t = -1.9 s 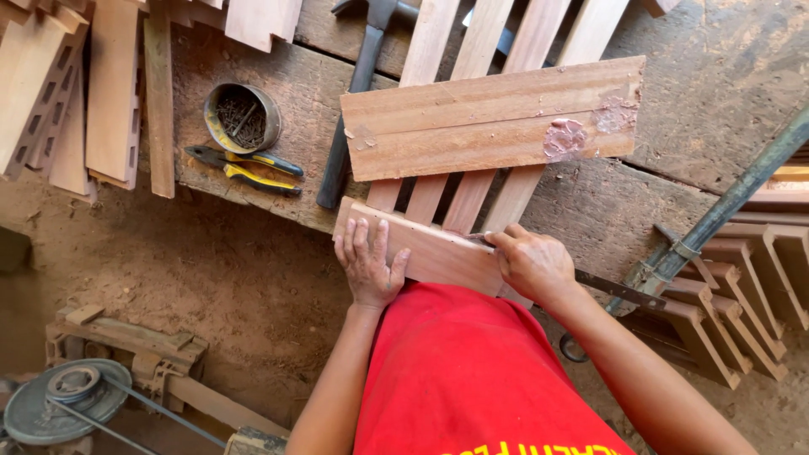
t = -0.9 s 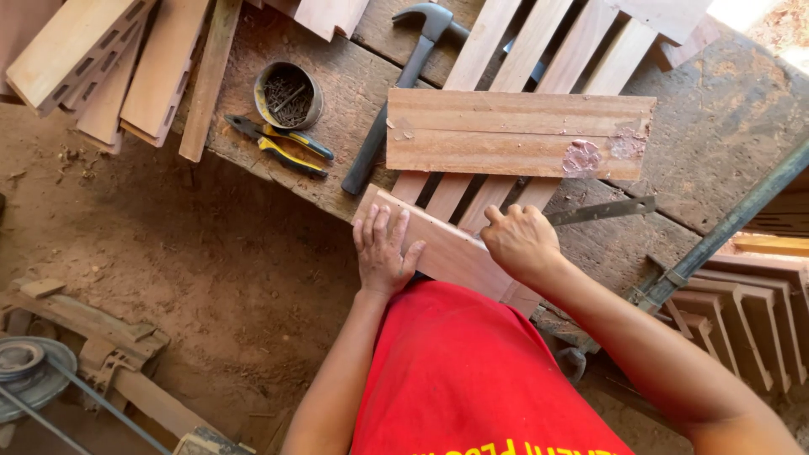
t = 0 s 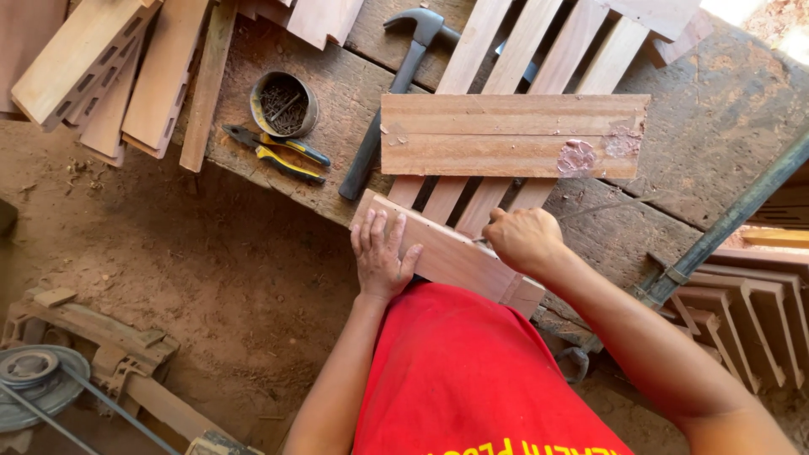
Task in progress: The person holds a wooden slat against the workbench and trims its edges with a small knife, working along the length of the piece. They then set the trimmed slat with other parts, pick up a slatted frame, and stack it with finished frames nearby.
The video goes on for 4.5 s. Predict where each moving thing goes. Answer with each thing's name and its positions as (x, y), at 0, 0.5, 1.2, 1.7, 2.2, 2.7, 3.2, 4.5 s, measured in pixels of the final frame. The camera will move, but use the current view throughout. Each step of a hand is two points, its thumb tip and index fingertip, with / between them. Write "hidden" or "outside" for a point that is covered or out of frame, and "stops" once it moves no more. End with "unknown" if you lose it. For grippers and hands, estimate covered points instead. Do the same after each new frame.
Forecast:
long thin metal knife blade: (560, 219) (558, 231) (560, 225) (555, 240) (559, 237) (561, 243) (542, 263) (559, 271)
right hand: (505, 236)/(504, 242) (501, 235)/(497, 241) (506, 227)/(501, 237) (505, 229)/(502, 241) (499, 227)/(490, 231) (496, 229)/(489, 232) (485, 241)/(478, 236) (497, 245)/(487, 243)

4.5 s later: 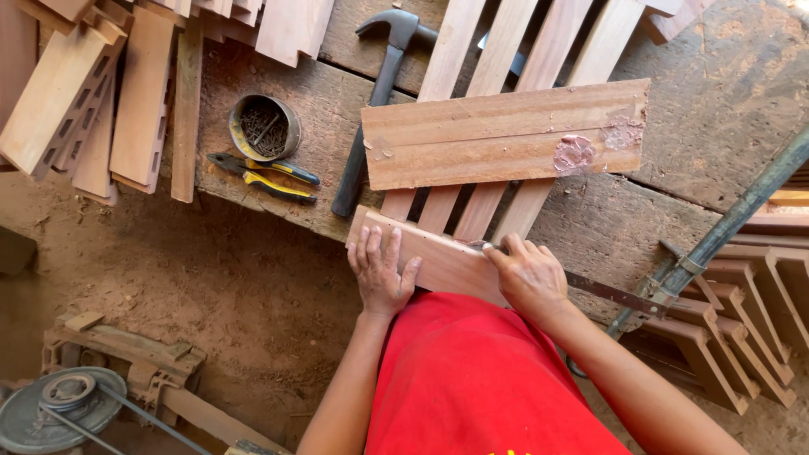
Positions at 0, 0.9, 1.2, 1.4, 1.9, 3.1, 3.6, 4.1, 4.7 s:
long thin metal knife blade: (566, 278) (560, 261) (562, 253) (573, 242) (558, 205) (558, 244) (678, 232) (687, 202) (620, 229)
left hand: (421, 258)/(398, 230) (421, 259)/(397, 231) (421, 259)/(397, 231) (421, 259)/(397, 231) (421, 260)/(396, 232) (419, 260)/(394, 232) (447, 201)/(423, 168) (453, 177)/(441, 132) (451, 179)/(439, 136)
right hand: (500, 256)/(490, 253) (495, 252)/(484, 246) (497, 255)/(492, 249) (501, 247)/(497, 244) (497, 229)/(499, 237) (513, 244)/(504, 249) (609, 191)/(603, 174) (623, 158)/(610, 142) (566, 203)/(552, 188)

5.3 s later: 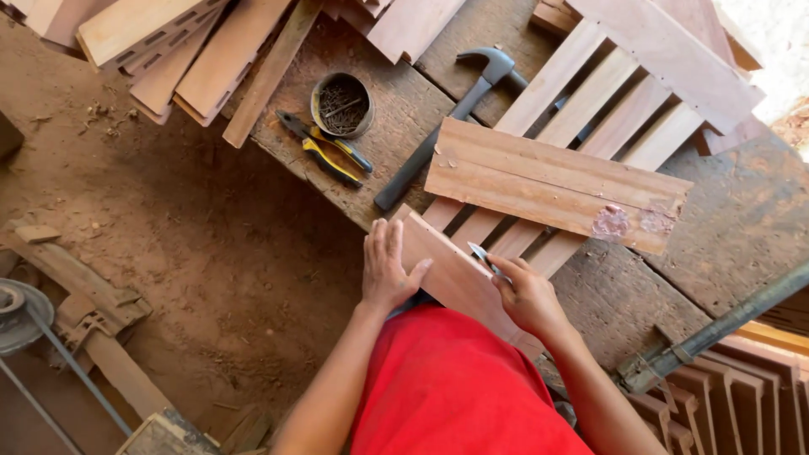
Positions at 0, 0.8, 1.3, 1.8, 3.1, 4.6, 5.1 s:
long thin metal knife blade: (526, 289) (538, 300) (548, 300) (559, 300) (556, 307) (540, 282) (534, 284)
right hand: (493, 280)/(486, 259) (484, 269)/(472, 261) (500, 278)/(493, 268) (506, 274)/(490, 260) (506, 276)/(494, 267) (488, 260)/(477, 249) (486, 259)/(473, 246)

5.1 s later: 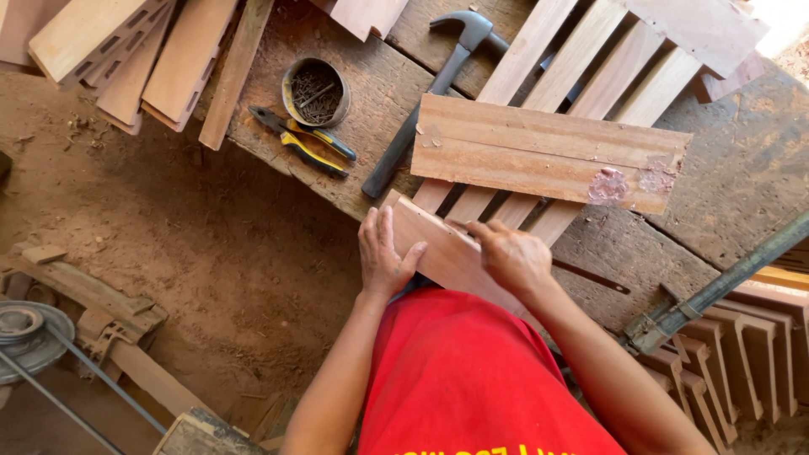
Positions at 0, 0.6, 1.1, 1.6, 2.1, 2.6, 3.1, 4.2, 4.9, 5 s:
long thin metal knife blade: (540, 257) (549, 268) (549, 269) (544, 269) (545, 250) (545, 237) (550, 229) (571, 290) (602, 231) (596, 246)
left hand: (427, 245)/(389, 210) (427, 246)/(389, 210) (427, 246)/(389, 210) (427, 247)/(390, 211) (426, 246)/(389, 210) (427, 244)/(390, 208) (428, 245)/(389, 210) (493, 192)/(529, 108) (505, 185)/(537, 123) (507, 185)/(538, 122)
right hand: (488, 236)/(473, 224) (498, 244)/(483, 236) (500, 246)/(484, 236) (493, 247)/(479, 238) (491, 235)/(478, 226) (485, 225)/(475, 219) (488, 221)/(479, 214) (565, 261)/(564, 234) (604, 202)/(630, 181) (600, 210)/(624, 188)

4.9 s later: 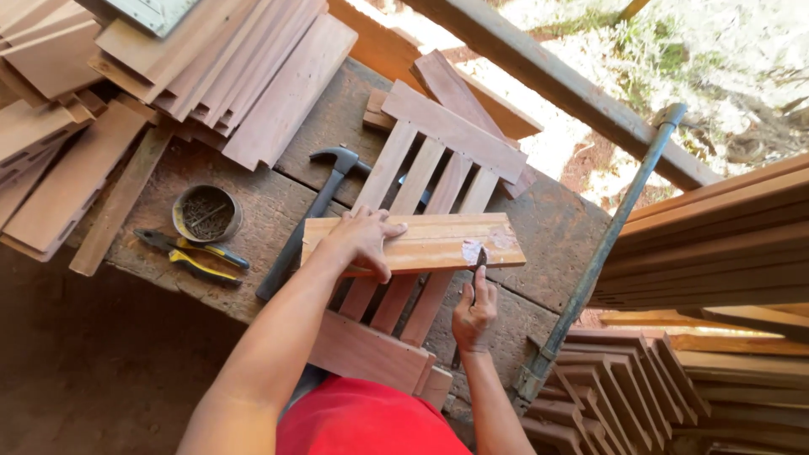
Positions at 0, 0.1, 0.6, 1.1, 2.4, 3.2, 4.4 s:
long thin metal knife blade: (470, 308) (469, 322) (475, 322) (481, 340) (521, 331) (496, 332) (391, 318)
left hand: (388, 283)/(404, 232) (388, 283)/(404, 231) (389, 280)/(405, 228) (392, 280)/(407, 227) (385, 285)/(405, 232) (384, 280)/(406, 228) (280, 316)/(278, 311)
right hand: (466, 285)/(478, 266) (464, 292)/(475, 272) (478, 295)/(473, 284) (475, 299)/(468, 301) (490, 299)/(487, 295) (469, 303)/(467, 288) (350, 316)/(338, 308)

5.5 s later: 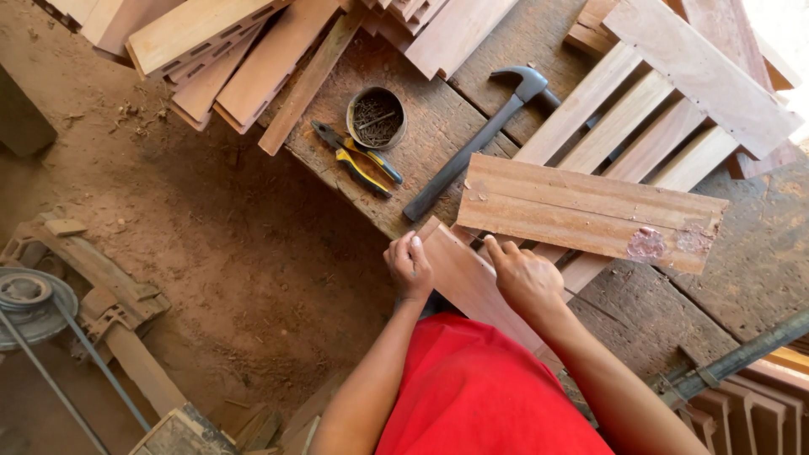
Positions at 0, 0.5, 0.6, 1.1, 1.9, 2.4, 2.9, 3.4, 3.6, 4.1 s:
long thin metal knife blade: (556, 286) (547, 270) (544, 275) (537, 288) (546, 294) stops
right hand: (505, 262)/(491, 244) (510, 258)/(495, 246) (504, 261)/(491, 247) (500, 265)/(486, 258) (503, 280)/(493, 263) (509, 277)/(496, 261) (505, 281)/(495, 267) (511, 271)/(491, 252) (504, 276)/(485, 254) (500, 270)/(488, 249)

